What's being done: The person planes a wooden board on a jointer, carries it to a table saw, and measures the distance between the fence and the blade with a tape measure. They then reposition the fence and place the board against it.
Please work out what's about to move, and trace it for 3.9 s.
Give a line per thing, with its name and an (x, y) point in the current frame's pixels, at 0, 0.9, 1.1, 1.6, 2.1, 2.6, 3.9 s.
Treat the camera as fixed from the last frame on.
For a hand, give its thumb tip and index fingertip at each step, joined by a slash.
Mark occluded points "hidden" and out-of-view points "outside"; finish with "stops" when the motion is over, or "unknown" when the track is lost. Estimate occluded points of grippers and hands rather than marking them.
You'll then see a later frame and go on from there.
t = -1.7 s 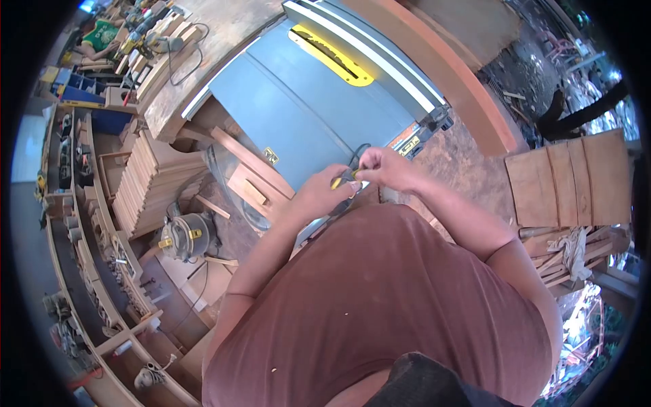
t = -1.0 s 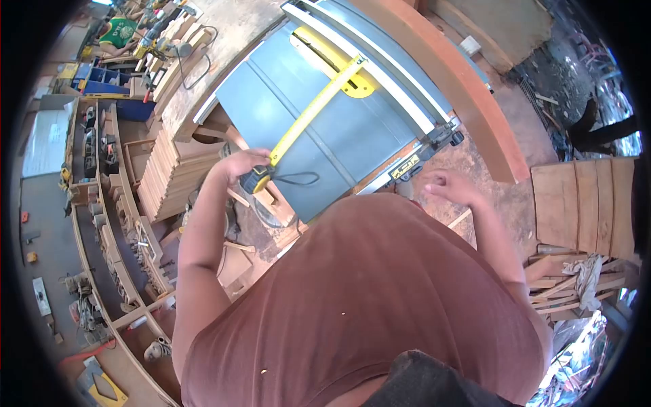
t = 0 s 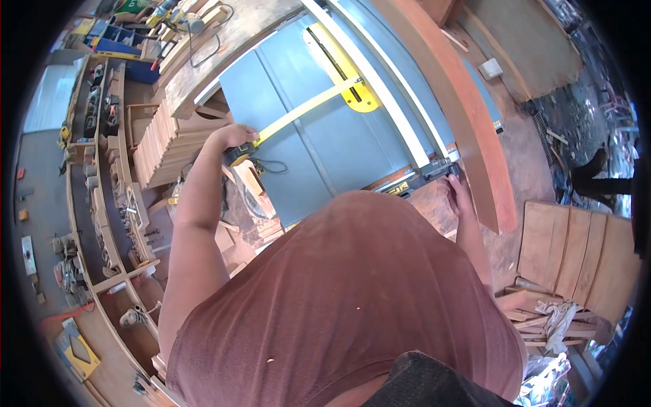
table saw rip fence: (387, 79) (386, 96) (390, 90) (390, 81) (391, 85) stops
right hand: (449, 173)/(449, 165) (464, 155)/(459, 154) (466, 158)/(459, 150) (459, 163)/(453, 157) (453, 165)/(458, 157) (440, 163)/(447, 154) (441, 163)/(448, 155)

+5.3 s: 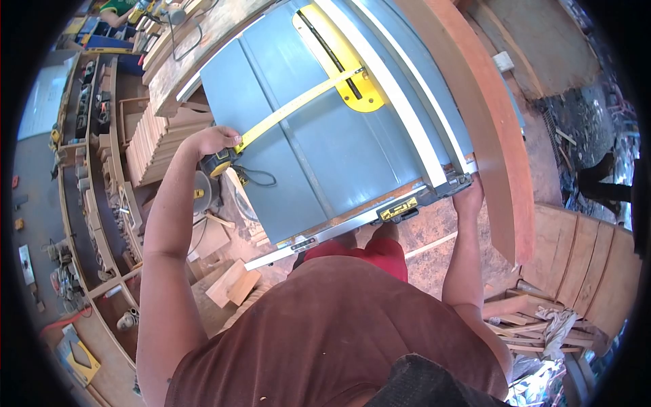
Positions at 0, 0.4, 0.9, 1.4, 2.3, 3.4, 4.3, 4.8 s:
yellow and black tape measure: (218, 162) (218, 162) (218, 162) (219, 162) (224, 160) (238, 148) (222, 158) (222, 160)
table saw rip fence: (401, 83) (402, 81) (402, 81) (401, 82) (388, 65) stops
left hand: (241, 137)/(241, 145) (241, 137)/(241, 145) (242, 137)/(241, 144) (242, 138)/(241, 146) (241, 138)/(240, 137) (248, 130)/(246, 128) (242, 137)/(241, 139) (242, 139)/(241, 143)
right hand: (454, 172)/(463, 162) (455, 172)/(464, 160) (454, 172)/(463, 160) (476, 153)/(477, 152) (408, 229)/(410, 234) (405, 271)/(412, 270) (431, 233)/(434, 236) (436, 228)/(438, 230)

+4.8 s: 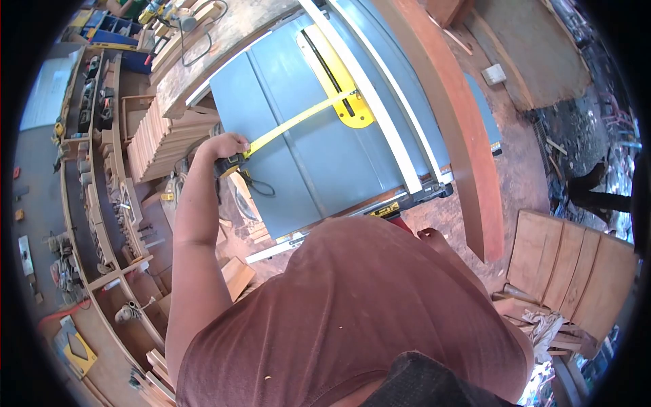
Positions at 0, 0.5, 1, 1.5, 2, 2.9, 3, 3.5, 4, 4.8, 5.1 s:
yellow and black tape measure: (230, 164) (229, 165) (230, 164) (230, 164) (230, 164) (245, 233) (248, 232) (252, 204) (253, 195) stops
long reddish wooden board: (458, 112) (458, 112) (458, 112) (458, 112) (458, 112) (458, 112) (458, 112) (458, 112) (439, 80) (472, 247) (493, 245)
left hand: (249, 145)/(247, 148) (248, 145)/(247, 149) (248, 145)/(247, 148) (248, 145)/(247, 147) (249, 145)/(248, 146) (233, 219)/(239, 219) (237, 221)/(243, 220) (243, 192)/(243, 189) (248, 178)/(235, 170) (451, 244)/(465, 237) (480, 276)/(497, 270)
right hand: (419, 230)/(421, 232) (420, 229)/(422, 232) (419, 230)/(421, 232) (420, 218)/(421, 221) (419, 224)/(422, 227) (404, 234)/(412, 233) (398, 236)/(404, 234) (406, 280)/(416, 274) (454, 232)/(474, 218) (459, 362)/(483, 354) (444, 345)/(462, 340)

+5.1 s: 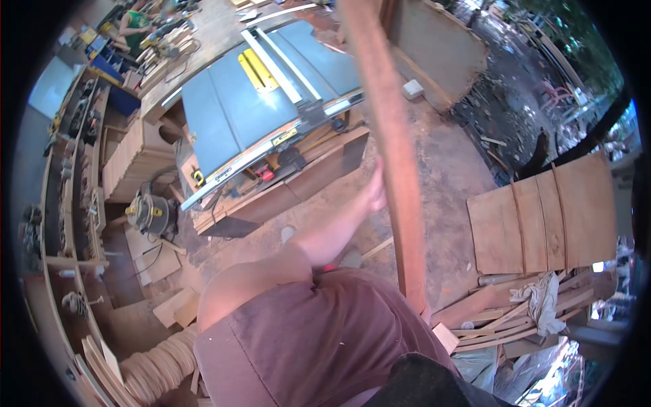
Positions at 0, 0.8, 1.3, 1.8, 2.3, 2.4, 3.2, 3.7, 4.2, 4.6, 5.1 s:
long reddish wooden board: (397, 153) (372, 218) (314, 230) (310, 177) (320, 153) (320, 153) (311, 144) (320, 171) (321, 173) (319, 166) (339, 173)
left hand: (376, 153)/(403, 158) (379, 200)/(375, 196) (365, 233)/(352, 234) (342, 203)/(338, 196) (282, 110)/(273, 108) (282, 106)/(273, 106) (281, 98)/(275, 104) (287, 184)/(290, 184) (249, 168)/(259, 166) (260, 155)/(267, 157) (280, 102)/(285, 108)
right hand: (406, 309)/(427, 295) (444, 223)/(439, 212) (406, 285)/(414, 265) (373, 285)/(393, 272) (372, 269)/(400, 256) (371, 267)/(399, 250) (364, 267)/(388, 232) (377, 285)/(388, 245) (385, 294)/(397, 254) stops

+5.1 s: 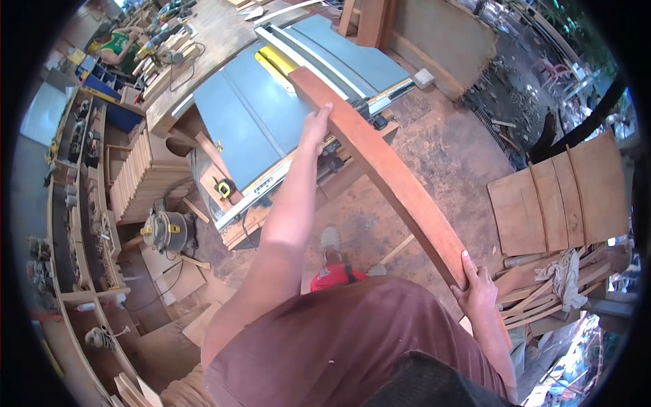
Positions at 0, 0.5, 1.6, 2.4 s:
long reddish wooden board: (395, 175) (389, 171) (364, 153) (355, 137)
left hand: (328, 102)/(328, 108) (322, 94)/(321, 102) (306, 81)/(305, 91) (302, 78)/(304, 84)
right hand: (454, 289)/(466, 251) (451, 279)/(460, 239) (432, 257)/(440, 215) (411, 225)/(419, 182)

